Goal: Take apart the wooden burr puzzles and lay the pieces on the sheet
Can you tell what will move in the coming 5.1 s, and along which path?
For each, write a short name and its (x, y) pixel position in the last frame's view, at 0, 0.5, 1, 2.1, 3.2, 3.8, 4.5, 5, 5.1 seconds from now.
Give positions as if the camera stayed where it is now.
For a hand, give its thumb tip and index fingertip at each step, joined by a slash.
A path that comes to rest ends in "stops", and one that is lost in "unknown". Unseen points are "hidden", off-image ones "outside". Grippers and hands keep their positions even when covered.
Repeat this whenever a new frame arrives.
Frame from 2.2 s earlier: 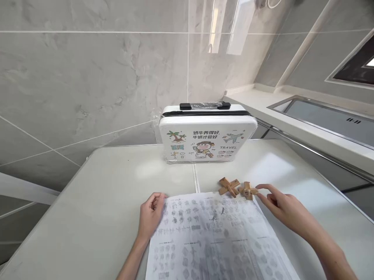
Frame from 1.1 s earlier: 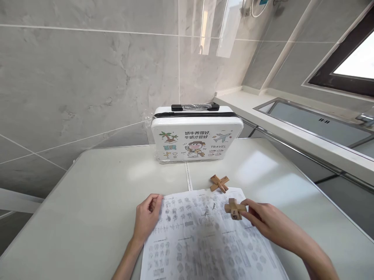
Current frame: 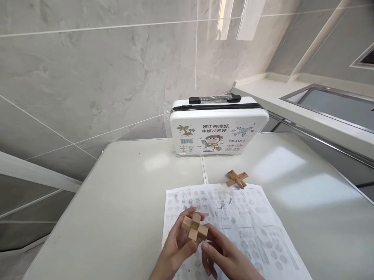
light wooden notched puzzle piece: (195, 228) (206, 235) (202, 218) (193, 198) (191, 197) (195, 206) (200, 213) (185, 200) (185, 198)
light wooden notched puzzle piece: (195, 229) (206, 232) (202, 214) (200, 201) hidden hidden hidden (197, 197) (197, 197)
light wooden notched puzzle piece: (196, 228) (207, 235) (202, 217) (194, 194) (193, 193) (197, 201) (201, 208) (206, 200) (207, 196)
left hand: (193, 244)/(196, 210) (204, 253)/(207, 215) (211, 235)/(201, 203) (200, 206)/(191, 188) (198, 206)/(189, 186) (198, 224)/(196, 194) (207, 238)/(202, 200) (194, 210)/(184, 188) (193, 207)/(183, 187)
right hand: (201, 241)/(194, 240) (202, 244)/(209, 258) (204, 221)/(201, 222) (203, 207)/(199, 201) (204, 204)/(200, 196) (206, 209)/(201, 202) (208, 215)/(206, 207) (210, 206)/(205, 201) (210, 200)/(206, 197)

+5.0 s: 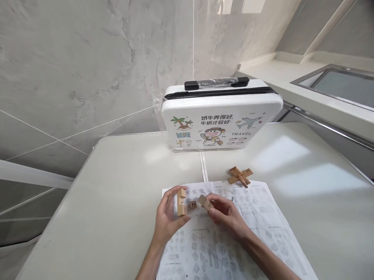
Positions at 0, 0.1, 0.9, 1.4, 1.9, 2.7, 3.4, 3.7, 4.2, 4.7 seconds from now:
light wooden notched puzzle piece: (181, 203) (181, 201) (189, 204) (189, 203) (189, 203) (188, 201) (187, 200) (187, 199) (187, 201) (184, 201)
light wooden notched puzzle piece: (192, 205) (192, 205) (192, 205) (196, 202) (197, 202) (195, 199) (194, 198) (193, 194) (193, 199) (193, 199)
light wooden notched puzzle piece: (205, 203) (205, 198) (202, 197) (202, 194) (201, 195) (200, 195) (198, 195) (198, 198) (204, 193) (205, 194)
left hand: (191, 215)/(180, 189) (190, 210)/(179, 189) (194, 212)/(189, 190) (194, 212)/(189, 191) (194, 212)/(190, 191) (193, 210)/(188, 189) (192, 207)/(186, 188) (192, 206)/(189, 187) (192, 210)/(187, 189) (188, 211)/(186, 188)
right hand: (209, 210)/(204, 204) (209, 203)/(205, 198) (206, 202)/(204, 200) (207, 200)/(205, 197) (206, 201)/(203, 198) (205, 201)/(202, 198) (203, 200)/(201, 197) (200, 203)/(199, 197) (207, 199)/(205, 194) (207, 198)/(209, 199)

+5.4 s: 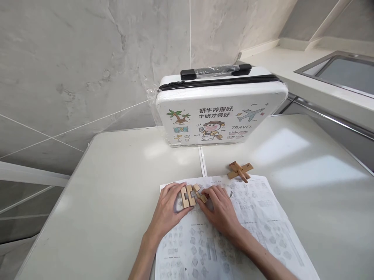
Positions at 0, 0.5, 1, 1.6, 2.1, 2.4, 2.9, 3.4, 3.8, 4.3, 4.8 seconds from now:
light wooden notched puzzle piece: (185, 197) (186, 200) (186, 201) (186, 201) (180, 201) (170, 196) (166, 196) stops
light wooden notched puzzle piece: (191, 195) (192, 197) (192, 198) (192, 198) (185, 199) (174, 194) (171, 194) stops
light wooden notched puzzle piece: (199, 194) (199, 193) (198, 192) (198, 196) (191, 197) (179, 191) stops
brown wooden notched puzzle slat: (240, 171) (240, 171) (240, 171) (240, 171) (240, 171) (240, 171) (240, 171) (240, 171) (240, 168) (208, 205) (204, 206)
brown wooden notched puzzle slat: (240, 171) (240, 171) (240, 171) (240, 171) (240, 171) (240, 171) (240, 171) (240, 171) (240, 168) (208, 206) (205, 208)
brown wooden slotted puzzle slat: (240, 172) (240, 172) (240, 172) (240, 172) (240, 172) (240, 172) (240, 172) (240, 172) (240, 168) (211, 205) (207, 206)
left hand: (190, 206)/(187, 183) (193, 207)/(191, 185) (193, 207)/(191, 186) (193, 209)/(191, 186) (192, 208)/(188, 184) (183, 201)/(176, 180) (178, 200)/(171, 179) (207, 208)/(210, 195) (216, 208)/(219, 201) (200, 240)/(212, 185) (206, 248)/(211, 193)
right hand: (200, 198)/(201, 196) (200, 199)/(201, 198) (202, 197)/(200, 199) (204, 196)/(199, 198) (201, 200)/(195, 196) (201, 199)/(197, 196) (203, 198)/(198, 197) (238, 172)/(225, 181) (240, 171)/(236, 181) (218, 222)/(230, 236) (213, 219)/(225, 231)

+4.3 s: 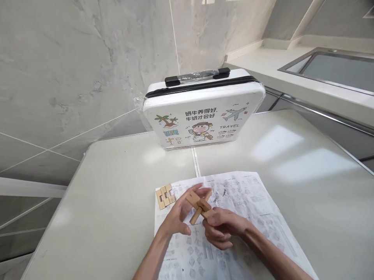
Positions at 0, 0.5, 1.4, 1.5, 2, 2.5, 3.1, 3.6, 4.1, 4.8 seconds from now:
brown wooden notched puzzle slat: (200, 205) (196, 207) (198, 201) (198, 201) (198, 200) (198, 200) (198, 199) (196, 199) (198, 203) (214, 190)
brown wooden notched puzzle slat: (200, 207) (197, 209) (201, 201) (202, 201) (202, 199) (202, 199) (201, 199) (200, 200) (197, 197) (190, 193)
brown wooden slotted puzzle slat: (202, 205) (199, 207) (201, 200) (201, 200) (202, 199) (202, 199) (201, 197) (205, 196) (200, 201) (192, 196)
left hand: (189, 240)/(203, 185) (196, 247)/(203, 193) (210, 218)/(198, 186) (211, 217)/(197, 186) (210, 215)/(197, 186) (211, 216)/(197, 186) (211, 216)/(194, 184) (212, 216)/(196, 186) (210, 212)/(192, 184) (201, 202)/(181, 181)
right hand: (209, 222)/(221, 235) (205, 218)/(218, 230) (204, 192)/(203, 195) (204, 192)/(203, 195) (204, 192)/(203, 195) (204, 191)/(203, 195) (209, 188)/(204, 188) (206, 197)/(204, 198) (207, 208)/(204, 187) (212, 199)/(213, 174)

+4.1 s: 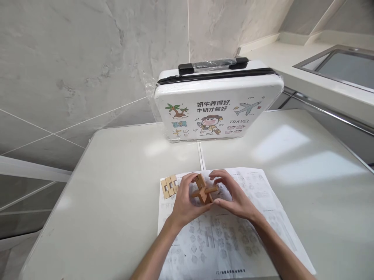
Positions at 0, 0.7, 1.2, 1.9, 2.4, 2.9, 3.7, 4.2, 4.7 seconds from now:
brown wooden notched puzzle slat: (203, 194) (220, 181) (205, 185) (206, 179) stops
brown wooden notched puzzle slat: (202, 188) (195, 184) (194, 182) (201, 186) (202, 186) (203, 187) (202, 187) (204, 191) (207, 195)
brown wooden slotted puzzle slat: (205, 191) (197, 186) (196, 184) (200, 189) (203, 195) (206, 196) (210, 197) (214, 197) (221, 200)
left hand: (214, 203)/(198, 175) (206, 193)/(187, 172) (205, 192)/(184, 169) (212, 200)/(193, 171) (213, 202)/(198, 173) (213, 202)/(210, 183) (199, 198)/(209, 183) (202, 185)/(205, 186) (203, 189)/(205, 191)
right hand: (213, 198)/(210, 178) (217, 190)/(220, 166) (207, 195)/(203, 174) (212, 192)/(207, 181) (211, 194)/(209, 195) (212, 196)/(212, 200) (216, 190)/(212, 193) (215, 198)/(212, 193) (221, 201)/(215, 193)

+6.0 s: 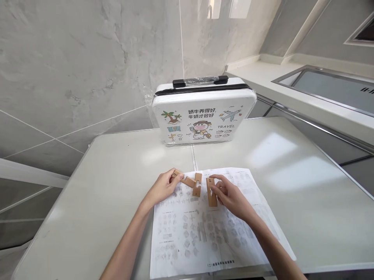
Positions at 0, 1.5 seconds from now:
brown wooden notched puzzle slat: (186, 180) (177, 183)
brown wooden slotted puzzle slat: (212, 192) (192, 183)
left hand: (183, 174)/(180, 182) (173, 196)/(167, 176)
right hand: (211, 184)/(209, 180) (192, 178)/(191, 173)

